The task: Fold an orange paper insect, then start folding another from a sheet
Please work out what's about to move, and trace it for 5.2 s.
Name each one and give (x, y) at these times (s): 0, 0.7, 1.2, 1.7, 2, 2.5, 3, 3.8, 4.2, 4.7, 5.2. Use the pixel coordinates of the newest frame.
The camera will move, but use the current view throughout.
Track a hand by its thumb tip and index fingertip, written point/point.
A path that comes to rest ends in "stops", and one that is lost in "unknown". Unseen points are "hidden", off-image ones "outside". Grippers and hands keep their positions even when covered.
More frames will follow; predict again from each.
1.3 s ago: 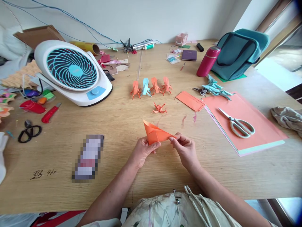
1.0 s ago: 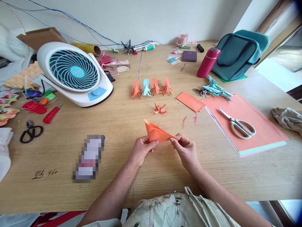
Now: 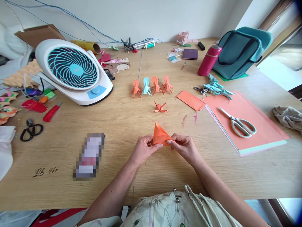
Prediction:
folded orange paper: (160, 136) (162, 135) (160, 137) (160, 138) (159, 138) (161, 139) (162, 141) (162, 145) (162, 146) (161, 148) (162, 151)
left hand: (164, 145)/(162, 144) (161, 142)/(156, 146) (160, 143)/(157, 147) (159, 140)/(156, 146) (157, 139)/(156, 144) (160, 140)/(155, 149) (160, 141)/(158, 147) (162, 141)/(157, 148) (162, 142)/(157, 148) (160, 140)/(156, 145) (163, 142)/(159, 147)
right hand: (167, 141)/(171, 149) (168, 140)/(173, 148) (166, 142)/(171, 150) (166, 142)/(171, 150) (165, 143)/(171, 151) (165, 142)/(167, 148) (166, 142)/(168, 148) (164, 143)/(167, 149) (164, 144)/(168, 151) stops

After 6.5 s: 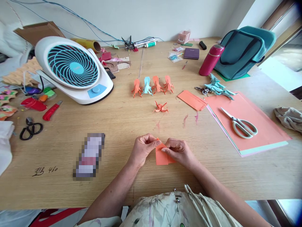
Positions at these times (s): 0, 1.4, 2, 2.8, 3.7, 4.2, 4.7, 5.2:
folded orange paper: (163, 154) (166, 144) (172, 151) (166, 145) (167, 149) (165, 146) (163, 149) (163, 157)
left hand: (163, 142)/(155, 146) (165, 143)/(160, 149) (167, 148)/(162, 153) (163, 141)/(156, 147) (163, 140)/(158, 148) (159, 137)/(156, 144) (159, 137)/(157, 144) (163, 145)/(160, 150)
right hand: (162, 149)/(165, 155) (167, 142)/(169, 147) (167, 144)/(173, 148) (169, 140)/(170, 146) (165, 145)/(167, 149) (167, 142)/(168, 151) (168, 140)/(171, 147) (171, 151)/(167, 152)

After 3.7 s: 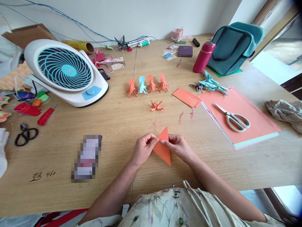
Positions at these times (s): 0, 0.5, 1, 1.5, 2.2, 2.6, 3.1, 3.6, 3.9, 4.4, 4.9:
folded orange paper: (163, 147) (160, 143) (159, 146) (159, 154) (157, 154) (159, 140) (159, 143) (161, 142) (159, 145) (161, 157) (162, 156)
left hand: (158, 138)/(155, 146) (155, 135)/(152, 143) (155, 135)/(153, 142) (159, 143)/(156, 148) (157, 139)/(154, 143) (147, 131)/(150, 133) (153, 135)/(152, 136) (156, 138)/(154, 139) (155, 140)/(156, 143) (161, 149)/(161, 149) (158, 153)/(162, 150)
right hand: (160, 143)/(163, 147) (162, 140)/(164, 148) (163, 137)/(166, 145) (166, 148)/(163, 149) (161, 147)/(167, 150) (165, 135)/(167, 141) (162, 138)/(163, 143) (162, 137)/(162, 142) (162, 142)/(160, 139) (164, 150)/(159, 146) (168, 149)/(165, 150)

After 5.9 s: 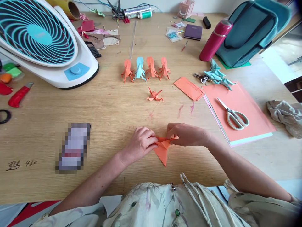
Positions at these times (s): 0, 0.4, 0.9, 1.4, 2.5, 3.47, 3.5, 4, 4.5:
left hand: (158, 145)/(157, 142) (158, 143)/(157, 142) (153, 142)/(152, 141) (146, 139)/(146, 141) stops
right hand: (173, 141)/(172, 144) (172, 143)/(171, 143) (162, 144)/(167, 146) (163, 144)/(167, 148) (163, 138)/(168, 144) stops

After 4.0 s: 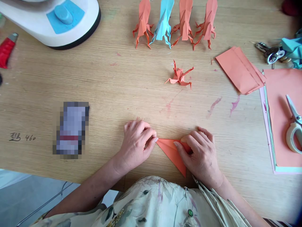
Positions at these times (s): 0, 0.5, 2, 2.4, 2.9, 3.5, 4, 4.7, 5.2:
left hand: (155, 137)/(153, 140) (154, 137)/(153, 139) (150, 150)/(156, 140) (151, 154)/(159, 146) (153, 157)/(160, 146) (153, 156)/(160, 147) (154, 154)/(161, 143) (156, 157)/(164, 142) (157, 158)/(165, 142)

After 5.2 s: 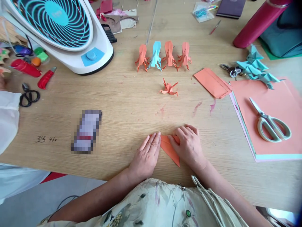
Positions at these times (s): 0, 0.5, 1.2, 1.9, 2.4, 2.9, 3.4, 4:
left hand: (155, 152)/(161, 138) (156, 152)/(162, 138) (169, 165)/(167, 141) (168, 165)/(169, 142) (168, 165)/(167, 140) (168, 163)/(165, 140) (170, 165)/(167, 141) (176, 176)/(173, 144)
right hand: (172, 134)/(175, 140) (171, 134)/(175, 140) (176, 133)/(176, 134) (177, 132)/(176, 134) (177, 135)/(175, 135) (177, 150)/(169, 145) (184, 152)/(176, 150) (190, 135)/(187, 135)

